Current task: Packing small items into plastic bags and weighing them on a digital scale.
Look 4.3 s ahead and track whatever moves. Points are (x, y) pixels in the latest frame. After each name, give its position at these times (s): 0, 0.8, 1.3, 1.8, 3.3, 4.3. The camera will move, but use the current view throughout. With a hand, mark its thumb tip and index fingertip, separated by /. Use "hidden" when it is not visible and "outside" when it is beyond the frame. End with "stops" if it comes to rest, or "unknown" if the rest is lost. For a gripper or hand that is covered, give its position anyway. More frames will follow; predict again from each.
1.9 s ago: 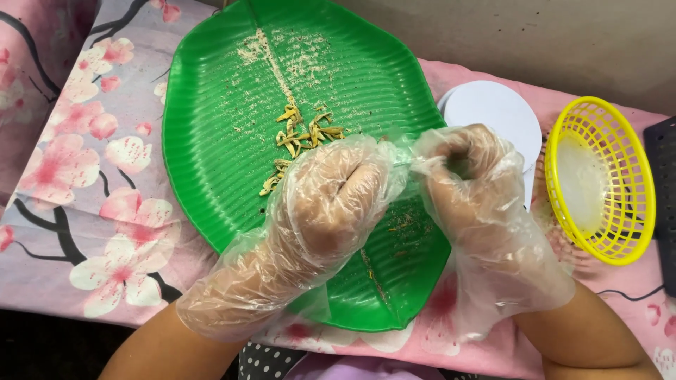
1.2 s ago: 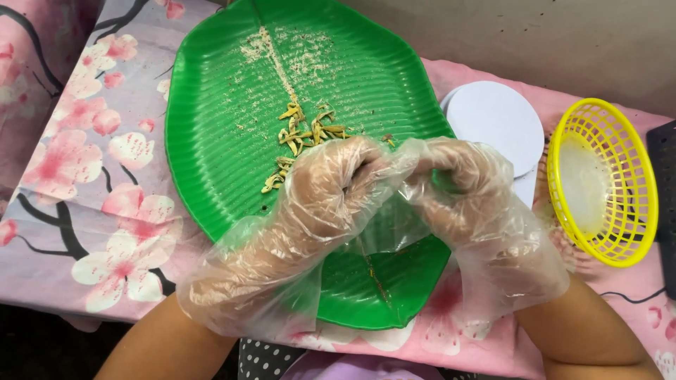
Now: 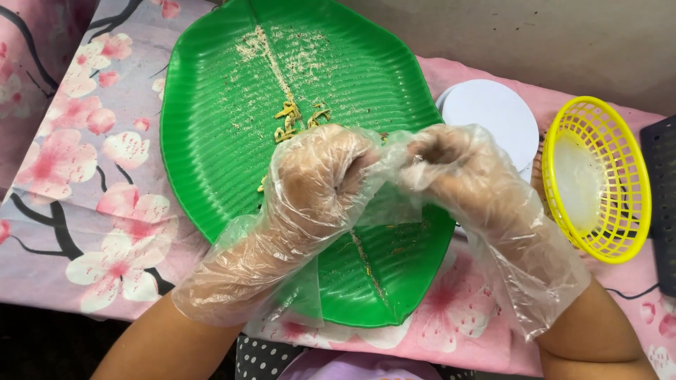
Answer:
small clear plastic bag: (391, 188) (396, 185) (389, 186) (381, 148) (332, 100) (363, 126)
left hand: (379, 163)/(370, 166) (374, 165)/(370, 165) (372, 163)/(364, 161) (361, 153)/(349, 130) (305, 115)/(294, 105) (343, 135)/(340, 125)
right hand: (409, 182)/(409, 172) (417, 174)/(421, 151) (406, 181)/(405, 159) (387, 138)/(406, 130) (349, 127)/(354, 111) (416, 121)/(423, 113)

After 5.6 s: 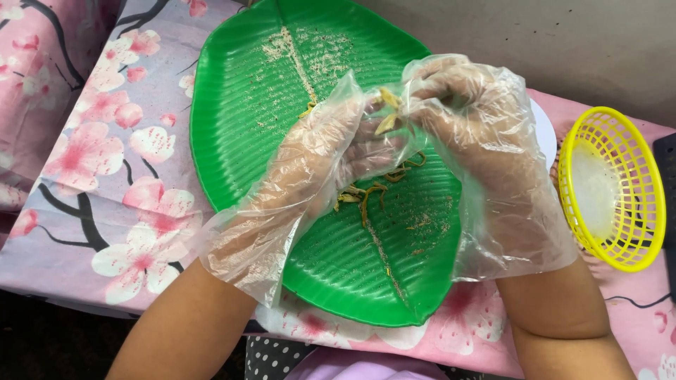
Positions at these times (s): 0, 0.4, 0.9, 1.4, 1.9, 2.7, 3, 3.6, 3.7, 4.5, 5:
small clear plastic bag: (382, 132) (390, 132) (384, 133) (379, 129) (392, 138) (391, 128) (383, 115) (399, 88) (403, 85) (387, 116) (379, 111)
bunch of short dried yellow strips: (388, 109) (402, 106) (393, 123) (389, 129) (412, 127) (379, 142) (367, 139) (387, 131) (384, 130) (365, 134) (360, 140)
left hand: (355, 111)/(376, 104) (358, 112)/(381, 110) (359, 113)/(381, 111) (372, 130)/(385, 115) (383, 137)/(389, 120) (362, 116)/(384, 111) (348, 105)/(374, 104) (375, 134)/(371, 117) (370, 130)/(367, 108) (366, 119)/(379, 116) (357, 118)/(377, 115)
right hand: (408, 122)/(416, 108) (420, 121)/(431, 112) (412, 139)/(419, 126) (413, 124)/(407, 109) (435, 130)/(438, 111) (422, 113)/(425, 110) (443, 123)/(416, 134) (428, 131)/(426, 132) (428, 130)/(424, 131) (403, 145)/(389, 134) (399, 147)/(379, 129)

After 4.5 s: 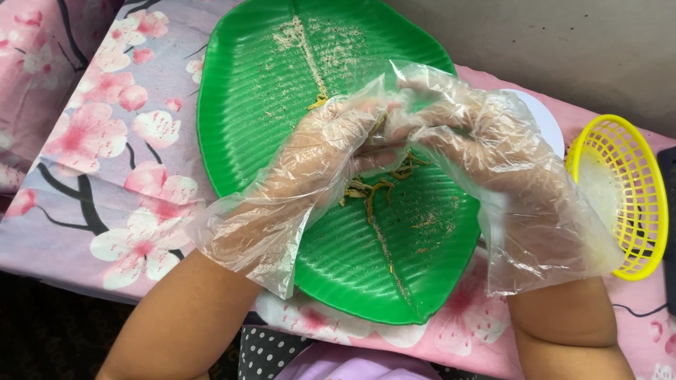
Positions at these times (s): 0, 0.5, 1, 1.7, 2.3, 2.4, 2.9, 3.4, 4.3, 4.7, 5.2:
small clear plastic bag: (401, 111) (393, 106) (390, 79) (335, 38) (386, 85) (397, 99) (404, 109) (406, 105) (408, 113) (409, 119) (411, 109)
bunch of short dried yellow strips: (377, 129) (371, 134) (350, 107) (317, 67) (358, 110) (363, 121) (364, 128) (367, 127) (370, 134) stops
long curly dried yellow strip: (374, 195) (374, 195) (374, 195) (382, 197) (450, 113) (464, 103) (488, 77) (418, 113) (390, 108) (390, 93) (393, 90)
left hand: (379, 113)/(392, 111) (370, 111)/(389, 110) (366, 102)/(370, 78) (303, 44)/(313, 38) (351, 87)/(367, 86) (355, 94)/(373, 93) (357, 94)/(374, 95) (360, 93)/(378, 87) (364, 102)/(383, 101) (371, 100)/(389, 103) (376, 103)/(397, 104)
right hand: (418, 141)/(403, 129) (413, 143)/(393, 123) (423, 125)/(408, 121) (405, 183)/(396, 182) (475, 118)/(482, 99) (488, 107)/(500, 93) (499, 73)/(533, 73) (442, 108)/(455, 101) (484, 157)/(429, 120) (453, 168)/(399, 117) (475, 152)/(442, 104)

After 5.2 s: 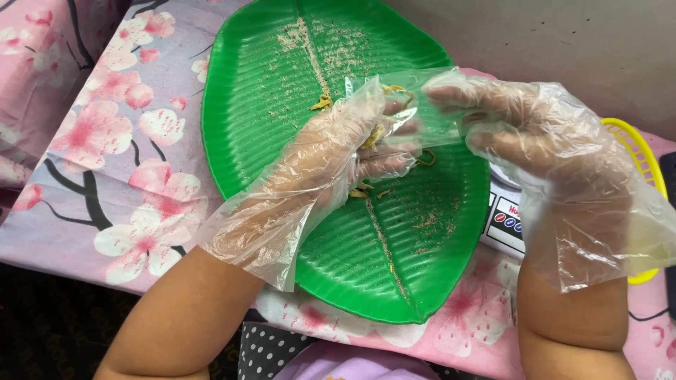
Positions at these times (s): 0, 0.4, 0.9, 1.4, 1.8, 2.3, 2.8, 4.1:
small clear plastic bag: (412, 111) (412, 122) (410, 118) (402, 104) (378, 71) (333, 43) (345, 51) (375, 65)
bunch of short dried yellow strips: (372, 138) (372, 144) (369, 136) (365, 128) (363, 121) (322, 82) (330, 93) (346, 101)
long curly dried yellow strip: (395, 92) (380, 96) (381, 89) (367, 83) (338, 74) (279, 36) (295, 45) (338, 51)
left hand: (377, 105)/(398, 106) (369, 98)/(397, 108) (389, 125)/(409, 109) (386, 114)/(407, 111) (356, 96)/(353, 90) (303, 62)/(304, 51) (318, 72)/(321, 67) (327, 69)/(346, 65)
right hand: (476, 153)/(443, 106) (454, 176)/(401, 113) (456, 168)/(410, 108) (434, 140)/(418, 116) (451, 99)/(449, 84) (420, 145)/(416, 143) (401, 160)/(383, 150) (428, 157)/(427, 144)

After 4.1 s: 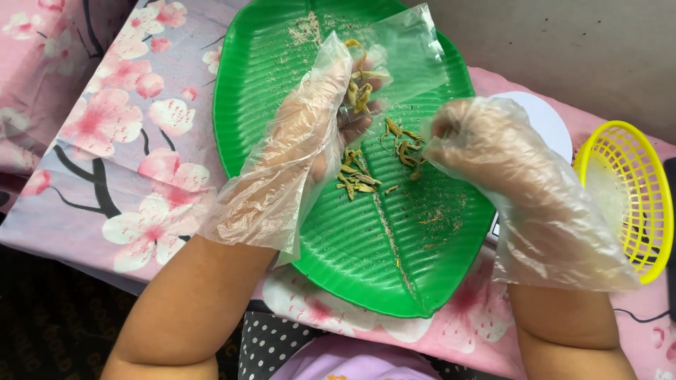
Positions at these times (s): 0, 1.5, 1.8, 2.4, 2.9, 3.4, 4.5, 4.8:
small clear plastic bag: (391, 61) (431, 106) (437, 115) (444, 107) (443, 102) (396, 48) (338, 32) (334, 32)
bunch of short dried yellow strips: (359, 97) (391, 131) (400, 138) (409, 137) (414, 139) (378, 98) (332, 47) (333, 50)
long curly dried yellow strip: (354, 46) (398, 81) (409, 90) (414, 86) (382, 68) (347, 49) hidden hidden
small dried yellow strip: hidden (487, 104) (422, 125) hidden hidden hidden hidden hidden
left hand: (343, 64)/(361, 61) (389, 95)/(407, 101) (395, 108)/(413, 111) (399, 107)/(416, 110) (409, 114)/(410, 108) (370, 83)/(359, 80) (311, 29)/(317, 33) (312, 35)/(316, 30)
right hand: (439, 156)/(438, 143) (486, 120)/(502, 97) (474, 119)/(482, 105) (476, 123)/(463, 126) (476, 113)/(466, 133) (487, 99)/(490, 79) (432, 158)/(427, 158) (381, 191)/(373, 179)

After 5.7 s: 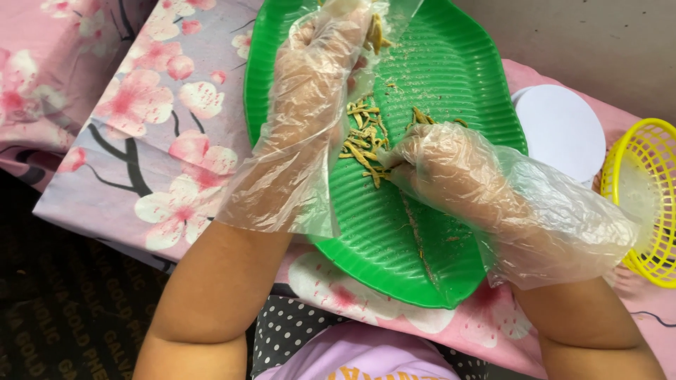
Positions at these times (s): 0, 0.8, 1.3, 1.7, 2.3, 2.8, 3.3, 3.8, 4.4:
small clear plastic bag: (380, 19) (439, 32) (434, 28) (437, 30) (456, 47) (489, 110) (495, 95) (486, 99) (439, 16)
bunch of short dried yellow strips: (376, 35) (408, 73) (405, 69) (410, 73) (425, 90) (446, 159) (465, 155) (445, 118) (422, 75)
long curly dried yellow strip: hidden (377, 14) (374, 9) (382, 14) (400, 27) (441, 100) (441, 99) (440, 102) (378, 37)
thin dried yellow strip: hidden (459, 139) (453, 129) (457, 145) (463, 165) (549, 93) (494, 107) (468, 110) (410, 47)
left hand: (358, 18)/(351, 19) (398, 57)/(390, 55) (396, 60)/(384, 45) (399, 71)/(382, 52) (419, 81)/(406, 65) (438, 156)/(439, 125) (445, 159)/(456, 114) (451, 147)/(462, 123) (407, 84)/(407, 55)
right hand: (407, 180)/(391, 167) (476, 154)/(476, 141) (465, 128)/(457, 114) (432, 163)/(437, 163) (485, 169)/(476, 159) (574, 114)/(573, 94) (601, 78)/(571, 108) (512, 125)/(502, 115) (430, 151)/(408, 135)

